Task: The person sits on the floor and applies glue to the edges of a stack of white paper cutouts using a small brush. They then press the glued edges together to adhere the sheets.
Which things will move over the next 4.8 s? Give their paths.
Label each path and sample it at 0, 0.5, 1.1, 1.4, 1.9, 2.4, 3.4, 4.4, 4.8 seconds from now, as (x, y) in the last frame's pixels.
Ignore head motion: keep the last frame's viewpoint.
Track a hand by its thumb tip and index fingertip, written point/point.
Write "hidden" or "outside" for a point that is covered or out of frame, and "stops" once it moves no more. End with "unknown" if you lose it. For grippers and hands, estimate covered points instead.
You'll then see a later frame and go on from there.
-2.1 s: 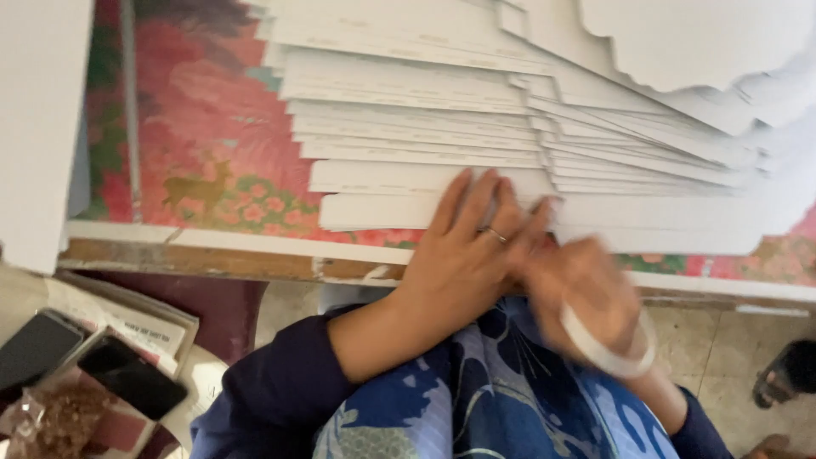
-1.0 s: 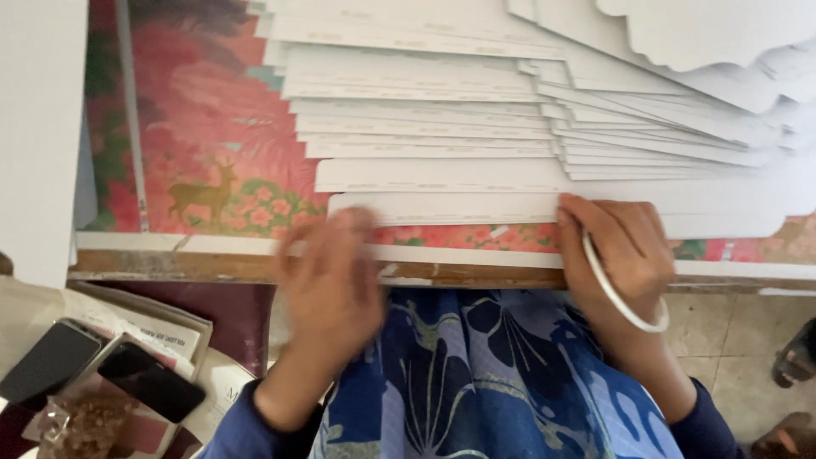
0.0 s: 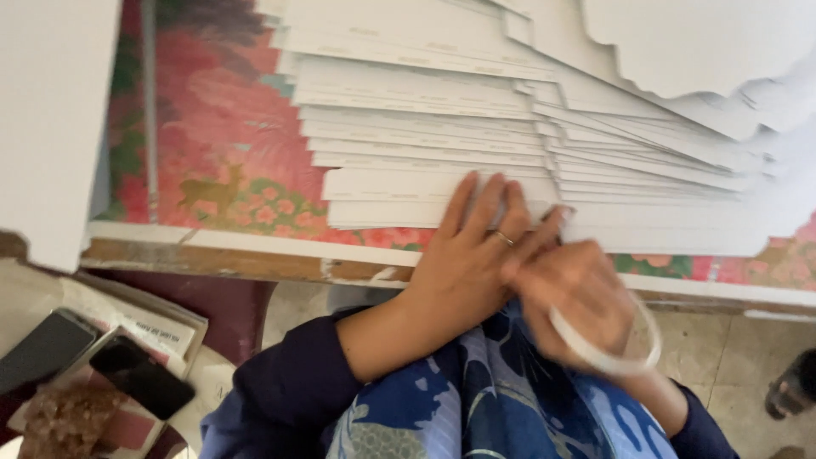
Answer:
thin white tape roll: (608, 334) (446, 283) (610, 291) (653, 302) (663, 290) (471, 283) (654, 295) (520, 290) (451, 269)
small metal blade: (565, 212) (586, 230) (618, 256) (636, 272) (458, 238) (312, 209) hidden hidden (331, 224)
left hand: (539, 247)/(562, 210) (310, 263)/(315, 242) (384, 257)/(404, 220) (580, 273)/(631, 268) (547, 254)/(544, 197) (302, 244)/(297, 211) (571, 269)/(619, 242) (394, 235)/(402, 191) (323, 252)/(324, 226)
right hand: (531, 286)/(512, 274) (384, 217)/(347, 199) (565, 211)/(562, 209) (570, 239)/(577, 210) (598, 220)/(593, 203) (410, 221)/(373, 200) (576, 232)/(574, 221) (439, 255)/(423, 241) (380, 223)/(356, 210)

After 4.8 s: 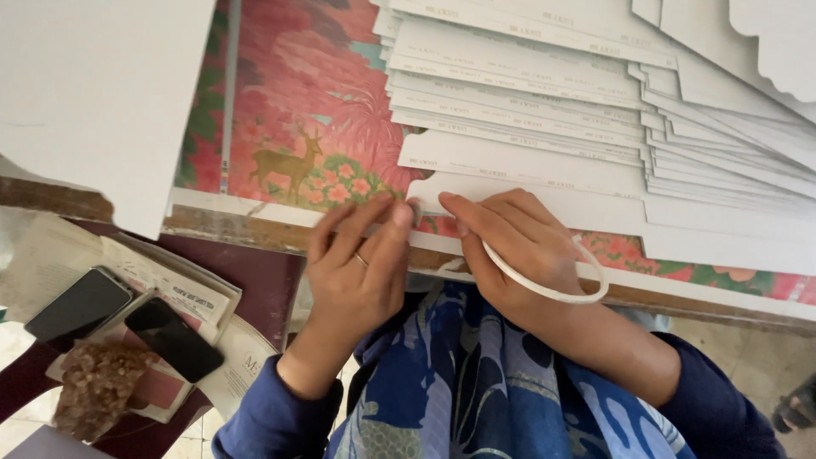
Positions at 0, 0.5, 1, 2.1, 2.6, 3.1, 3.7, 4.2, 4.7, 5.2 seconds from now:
thin white tape roll: (547, 269) (716, 298) (743, 314) (553, 289) (711, 302) (756, 295) (733, 279) (735, 246) (716, 368) (560, 265)
stack of white paper cutouts: (637, 115) (637, 115) (645, 111) (639, 112) (639, 112) (639, 109) (654, 91) (675, 54) (661, 65) (661, 65)
small metal blade: (413, 210) hidden hidden (411, 203) (544, 228) (687, 255) hidden hidden hidden (365, 203)
left hand: (401, 240)/(408, 213) (433, 245)/(449, 210) (608, 283)/(659, 258) (398, 231)/(402, 202) (471, 248)/(494, 213) (612, 277)/(678, 256) (623, 277)/(677, 246) (631, 273)/(671, 228) (629, 243)/(665, 189) (371, 229)/(356, 193)
right hand: (469, 214)/(446, 198) (655, 216)/(656, 220) (690, 240)/(660, 223) (472, 222)/(454, 196) (647, 221)/(652, 221) (676, 215)/(672, 202) (685, 197)/(660, 190) (693, 179)/(661, 169) (628, 279)/(617, 269) (487, 197)/(457, 163)

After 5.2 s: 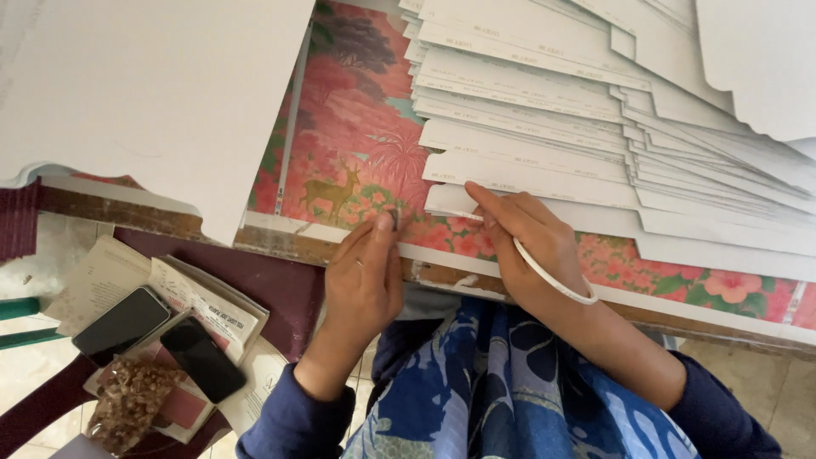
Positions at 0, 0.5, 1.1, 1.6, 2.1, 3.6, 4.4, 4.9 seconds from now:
thin white tape roll: (556, 272) (718, 297) (754, 320) (754, 303) (576, 277) (745, 272) (565, 264) (711, 294)
stack of white paper cutouts: (631, 115) (631, 115) (656, 100) (633, 120) (633, 120) (636, 115) (628, 131) (628, 131)
small metal blade: (394, 219) (431, 202) hidden hidden (425, 195) hidden (412, 210) (440, 201)
left hand: (397, 242)/(388, 210) (417, 230)/(427, 199) (641, 294)/(695, 262) (621, 263)/(634, 209) (416, 233)/(417, 197) (632, 267)/(666, 234) (398, 240)/(404, 208) (433, 227)/(435, 196)
right hand: (495, 216)/(470, 187) (656, 227)/(668, 209) (666, 246)/(690, 215) (681, 240)/(687, 214) (507, 221)/(487, 201) (672, 206)/(654, 191) (505, 214)/(478, 190) (655, 226)/(660, 216)

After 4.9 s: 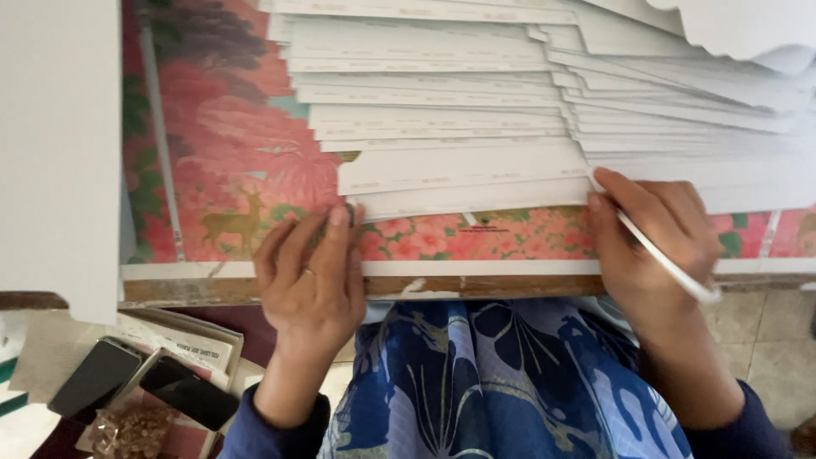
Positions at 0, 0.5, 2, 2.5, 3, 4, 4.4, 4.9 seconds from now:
thin white tape roll: (668, 259) (689, 270) (563, 313) (661, 263) (697, 239) (483, 258) (684, 256) (696, 260)
stack of white paper cutouts: (561, 83) (561, 83) (561, 83) (561, 83) (572, 37) (565, 74) stops
small metal blade: (349, 214) (670, 234) (347, 220) hidden hidden (321, 244) (350, 219) (672, 218)
left hand: (349, 246)/(341, 211) (603, 264)/(660, 232) (331, 264)/(340, 221) (458, 266)/(489, 213) (573, 272)/(603, 226) (337, 267)/(318, 238) (335, 256)/(340, 215) (600, 257)/(661, 221)
right hand: (601, 189)/(603, 178) (598, 203)/(594, 193) (492, 253)/(473, 233) (593, 195)/(592, 192) (621, 173)/(600, 158) (395, 219)/(375, 207) (604, 197)/(613, 181) (606, 205)/(594, 195)

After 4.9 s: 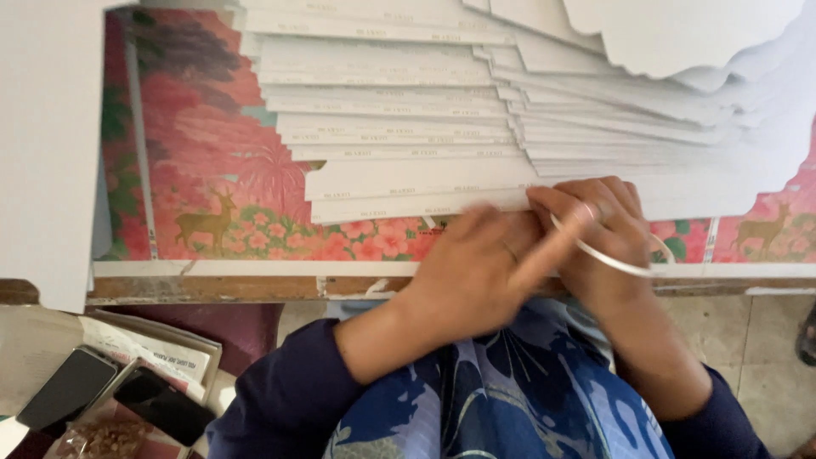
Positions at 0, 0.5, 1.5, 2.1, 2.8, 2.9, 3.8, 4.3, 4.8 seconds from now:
thin white tape roll: (622, 252) (629, 240) (533, 283) (621, 254) (632, 239) (649, 231) (598, 317) outside outside
stack of white paper cutouts: (516, 89) (516, 89) (516, 89) (516, 89) (525, 84) (522, 67) (521, 76) stops
small metal blade: (593, 212) (516, 172) (290, 214) (589, 210) (537, 207) (517, 183) (521, 178) (335, 164) (339, 214)
left hand: (537, 250)/(581, 213) (512, 231)/(514, 178) (291, 247)/(282, 214) (527, 245)/(573, 209) (508, 248)/(530, 208) (478, 227)/(508, 190) (494, 222)/(515, 175) (345, 213)/(330, 167) (349, 259)/(333, 214)
right hand: (545, 204)/(533, 195) (544, 209)/(550, 169) (468, 222)/(451, 199) (533, 205)/(528, 197) (569, 180)/(549, 172) (586, 160)/(572, 155) (518, 254)/(500, 236) (809, 140)/outside (778, 166)/(802, 143)

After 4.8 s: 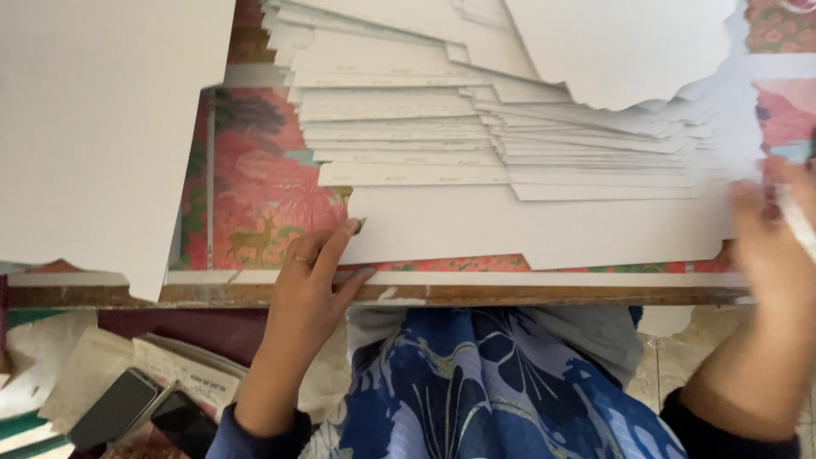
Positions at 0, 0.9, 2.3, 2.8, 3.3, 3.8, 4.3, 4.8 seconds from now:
thin white tape roll: (797, 223) (454, 289) (622, 242) (528, 305) (476, 295) (603, 278) (630, 271) (619, 273)
stack of white paper cutouts: (510, 102) (510, 102) (510, 102) (510, 102) (510, 102) (510, 102) (504, 135) (507, 139)
small metal blade: (358, 226) hidden hidden hidden (361, 265) (412, 248) (466, 229) (522, 210)
left hand: (366, 265)/(353, 224) (351, 286)/(357, 263) (528, 264)/(524, 215) (421, 265)/(432, 219) (359, 289)/(354, 267) (430, 285)/(434, 251) (511, 288)/(518, 248) (526, 256)/(517, 207)
right hand: (743, 183)/(761, 162) (395, 254)/(374, 244) (555, 220)/(553, 190) (464, 270)/(452, 252) (421, 262)/(402, 244) (545, 227)/(541, 228) (565, 223)/(549, 214) (557, 227)/(552, 213)

